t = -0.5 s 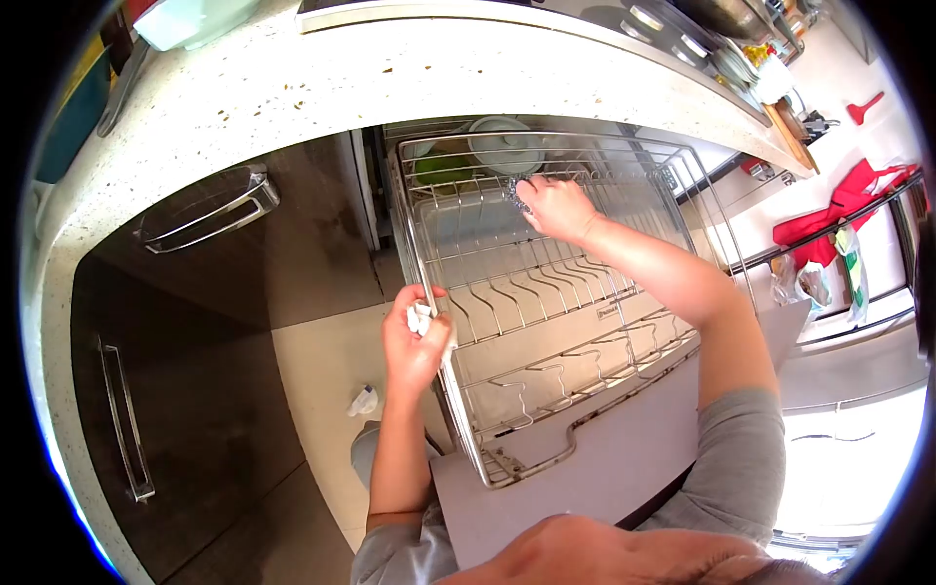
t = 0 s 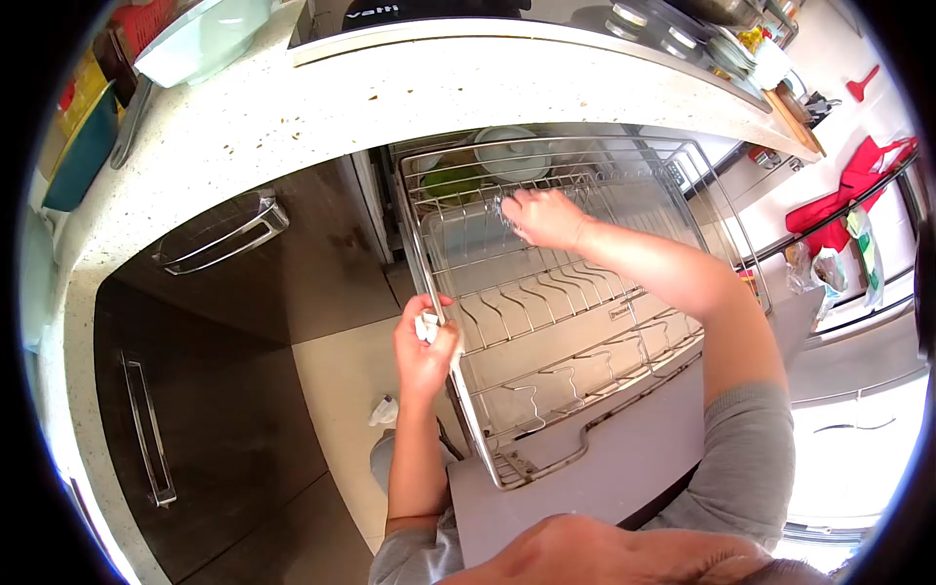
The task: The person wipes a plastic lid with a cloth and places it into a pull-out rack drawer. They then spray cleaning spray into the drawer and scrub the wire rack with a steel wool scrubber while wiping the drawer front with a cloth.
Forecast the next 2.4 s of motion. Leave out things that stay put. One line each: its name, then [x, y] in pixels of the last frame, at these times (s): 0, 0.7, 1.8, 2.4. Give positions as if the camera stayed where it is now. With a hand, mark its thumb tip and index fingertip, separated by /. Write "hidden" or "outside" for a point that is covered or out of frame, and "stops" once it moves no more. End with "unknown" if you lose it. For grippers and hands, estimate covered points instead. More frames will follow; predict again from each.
steel wool scrubber: [503, 209] [479, 211] [477, 186] hidden
right hand: [521, 225]/[521, 213] [498, 225]/[502, 215] [500, 189]/[490, 177] [433, 145]/[435, 120]

